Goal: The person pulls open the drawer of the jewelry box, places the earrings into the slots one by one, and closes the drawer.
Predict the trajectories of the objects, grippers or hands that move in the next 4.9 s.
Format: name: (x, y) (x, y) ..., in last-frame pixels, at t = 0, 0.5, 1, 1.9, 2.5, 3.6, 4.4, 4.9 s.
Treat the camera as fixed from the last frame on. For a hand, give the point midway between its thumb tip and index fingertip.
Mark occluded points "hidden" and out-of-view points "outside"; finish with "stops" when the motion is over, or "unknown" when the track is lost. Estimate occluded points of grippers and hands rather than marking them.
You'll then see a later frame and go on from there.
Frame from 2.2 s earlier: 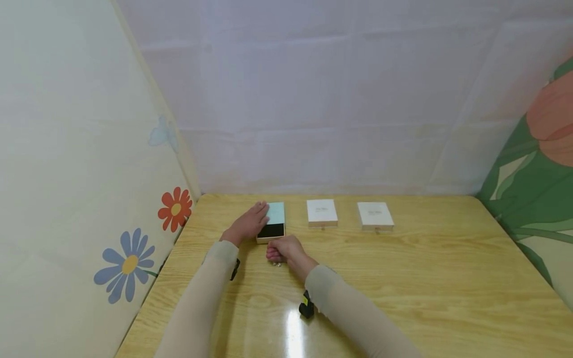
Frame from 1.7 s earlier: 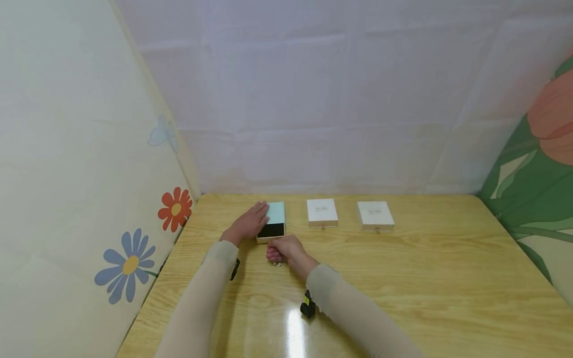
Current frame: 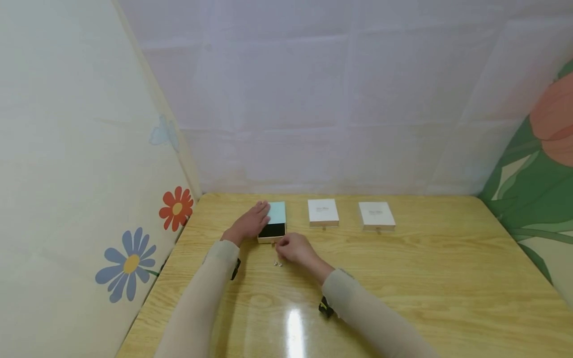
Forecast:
small stud earring: (281, 266) hidden hidden hidden hidden hidden (273, 240) (274, 233)
right hand: (280, 252) (279, 262) (282, 267) (283, 267) (285, 268) (280, 265) (275, 242) (275, 237)

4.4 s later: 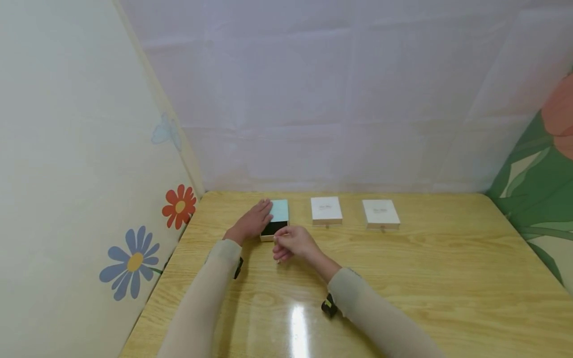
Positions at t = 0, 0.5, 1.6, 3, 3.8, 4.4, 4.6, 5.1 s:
small stud earring: (276, 239) (276, 232) (275, 227) (278, 228) stops
right hand: (278, 241) (278, 236) stops

